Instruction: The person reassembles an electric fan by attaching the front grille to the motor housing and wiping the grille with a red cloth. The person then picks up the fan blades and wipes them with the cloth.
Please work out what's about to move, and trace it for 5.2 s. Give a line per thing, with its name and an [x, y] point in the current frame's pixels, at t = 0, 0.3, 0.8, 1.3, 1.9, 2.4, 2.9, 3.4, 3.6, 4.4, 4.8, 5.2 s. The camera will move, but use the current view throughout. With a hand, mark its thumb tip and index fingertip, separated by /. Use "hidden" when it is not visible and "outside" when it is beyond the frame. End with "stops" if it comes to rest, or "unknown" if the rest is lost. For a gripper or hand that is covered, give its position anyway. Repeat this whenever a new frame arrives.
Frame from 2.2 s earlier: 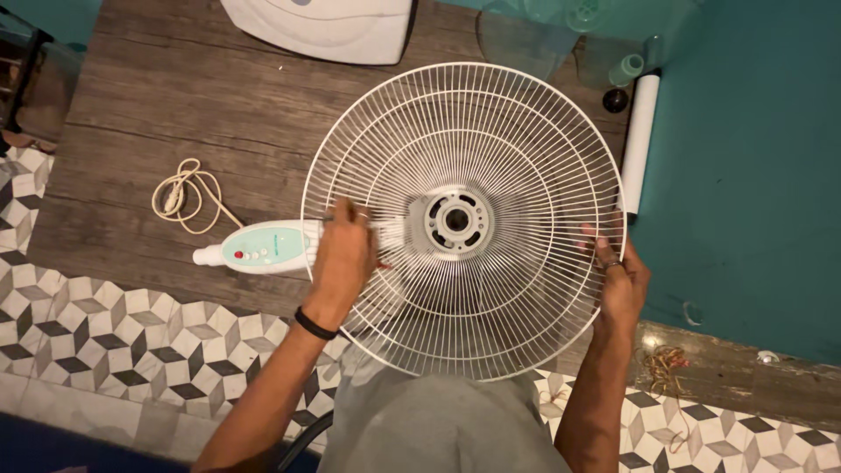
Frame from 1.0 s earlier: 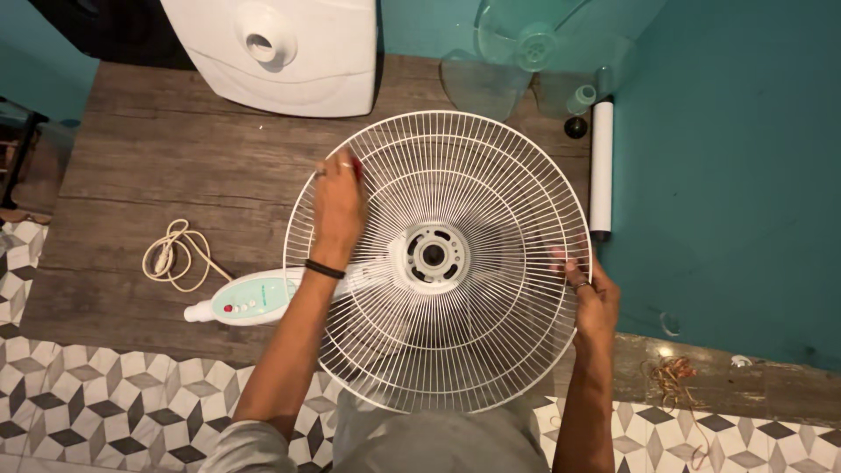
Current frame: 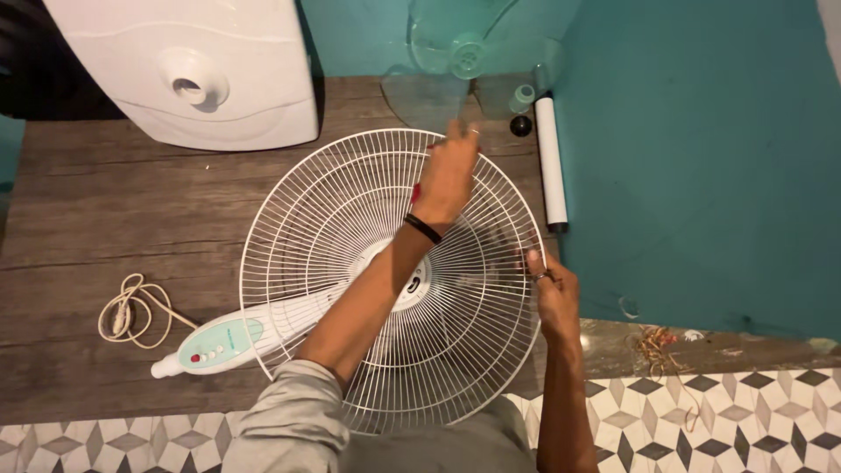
red cloth: [418, 192] [473, 213] [511, 348] [312, 394] [321, 194] [459, 177] [485, 367] [329, 287] [339, 299] [387, 243] [371, 284] [362, 289]
left hand: [460, 163]/[471, 129] [507, 219]/[528, 193] [521, 366]/[526, 349] [301, 409]/[327, 383] [315, 177]/[317, 173] [494, 188]/[503, 180] [481, 385]/[496, 381] [314, 291]/[317, 272] [347, 309]/[358, 285] [375, 261]/[380, 234] [356, 289]/[365, 266] [347, 295]/[356, 269]
right hand: [533, 252]/[519, 248] [561, 246]/[525, 255] [540, 250]/[537, 227] [541, 257]/[540, 227] [536, 265]/[537, 233] [541, 260]/[538, 234] [550, 259]/[537, 235] [530, 266]/[540, 238] [531, 267]/[540, 239] [530, 273]/[556, 245] [464, 288]/[478, 251] [366, 314]/[383, 262]

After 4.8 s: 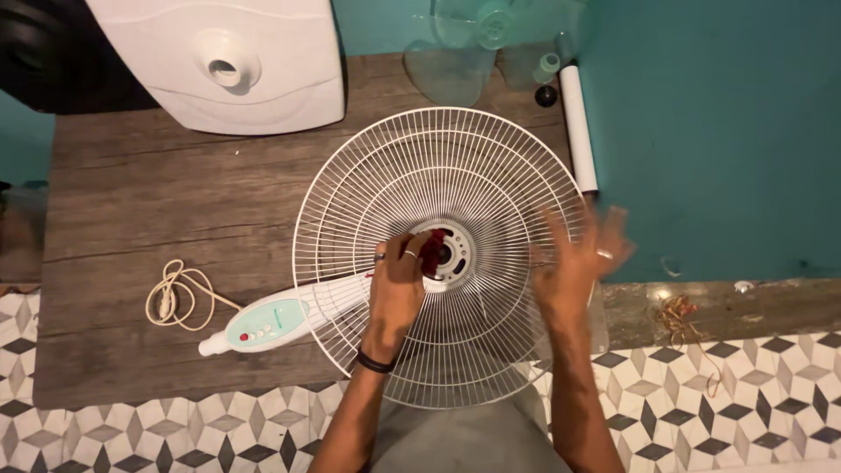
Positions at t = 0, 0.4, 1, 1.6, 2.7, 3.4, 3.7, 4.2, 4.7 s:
white fan with wire grille: [444, 254] [416, 257] [403, 257] [397, 257] [398, 261] [399, 248] [384, 230] [397, 224] [389, 149]
red cloth: [430, 251] [423, 255] [360, 222] [223, 197] [297, 260] [272, 257] [262, 261] [270, 267] [374, 229]
left hand: [416, 257]/[423, 234] [408, 262]/[417, 236] [351, 232]/[337, 214] [237, 223]/[205, 211] [293, 229]/[291, 235] [278, 230]/[279, 236] [264, 234]/[266, 237] [254, 249]/[244, 228] [404, 224]/[392, 210]
right hand: [521, 251]/[534, 214] [422, 282]/[436, 232] [413, 279]/[433, 230] [415, 273]/[434, 231] [536, 294]/[571, 268] [537, 275]/[545, 263] [507, 255]/[514, 247] [493, 268]/[512, 251] [517, 171]/[523, 158]

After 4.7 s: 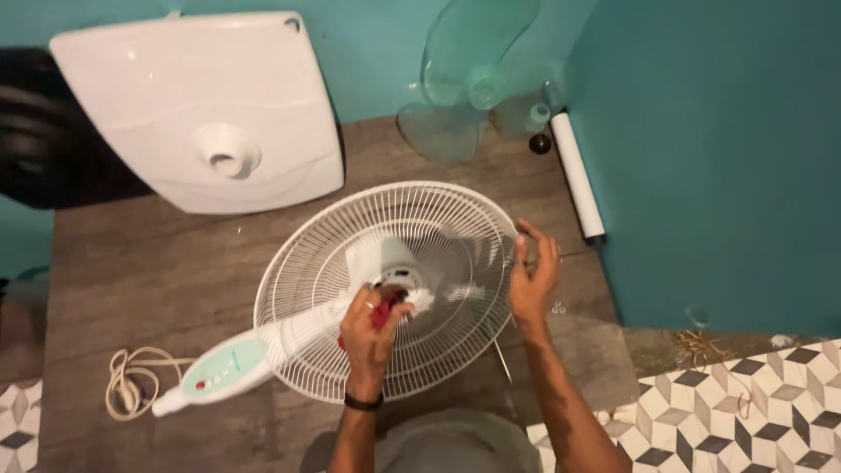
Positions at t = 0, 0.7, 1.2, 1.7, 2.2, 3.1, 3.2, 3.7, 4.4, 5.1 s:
white fan with wire grille: [397, 284] [388, 252] [386, 259] [389, 309] [431, 401] stops
red cloth: [380, 314] [394, 331] [364, 341] [377, 313] [385, 337] [413, 397] [415, 398] [428, 403] [434, 395] [435, 404]
translucent green fan blades: [485, 88] [485, 88] [562, 65] [586, 243] [499, 342] [459, 354] [457, 354] [471, 382] [471, 373] [470, 381]
left hand: [410, 306]/[397, 292] [427, 323]/[408, 310] [412, 305]/[405, 283] [394, 286]/[393, 277] [405, 321]/[371, 298] [426, 401]/[413, 380] [431, 407]/[416, 381] [436, 397]/[414, 380] [445, 406]/[440, 387] [451, 439]/[445, 403]
right hand: [517, 239]/[520, 224] [474, 134]/[478, 134] [550, 121]/[554, 118] [568, 301]/[572, 289] [506, 395]/[506, 385] [475, 409]/[480, 389] [473, 412]/[479, 390] [484, 409]/[499, 387] [453, 384]/[462, 349] [477, 402]/[464, 368]

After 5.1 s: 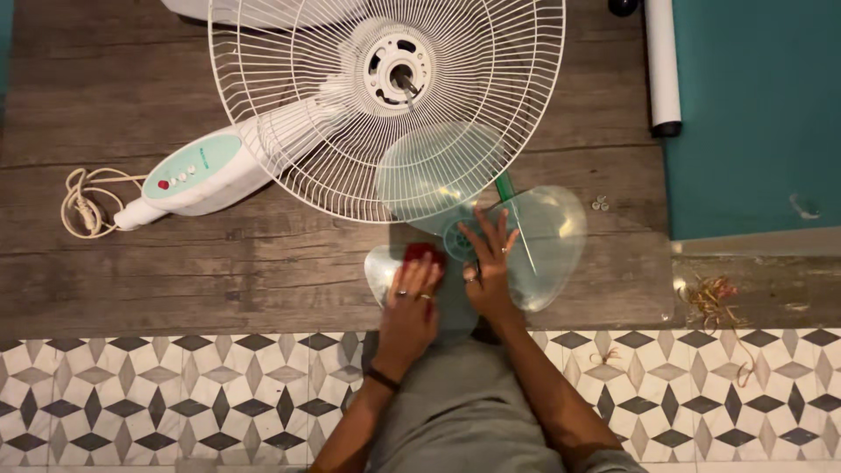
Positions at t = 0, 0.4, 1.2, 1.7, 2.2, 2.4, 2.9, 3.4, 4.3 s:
red cloth: [422, 258] [426, 253] [378, 262] [405, 257] [444, 263] [445, 258] [440, 251] [444, 258] [412, 274]
translucent green fan blades: [464, 239] [464, 240] [466, 238] [468, 240] [468, 236] [468, 235] [468, 233] [474, 232] [474, 224]
left hand: [432, 296]/[433, 258] [452, 292]/[444, 256] [392, 289]/[387, 262] [411, 274]/[395, 241] [446, 282]/[437, 248] [453, 276]/[439, 243] [447, 268]/[435, 236] [445, 277]/[443, 244] [421, 288]/[400, 256]
right hand: [466, 263]/[460, 224] [466, 267]/[459, 225] [469, 267]/[461, 229] [471, 265]/[463, 227] [466, 259]/[463, 225] [469, 256]/[464, 225] [474, 249]/[467, 225] [461, 251]/[474, 214] [459, 241]/[472, 208]

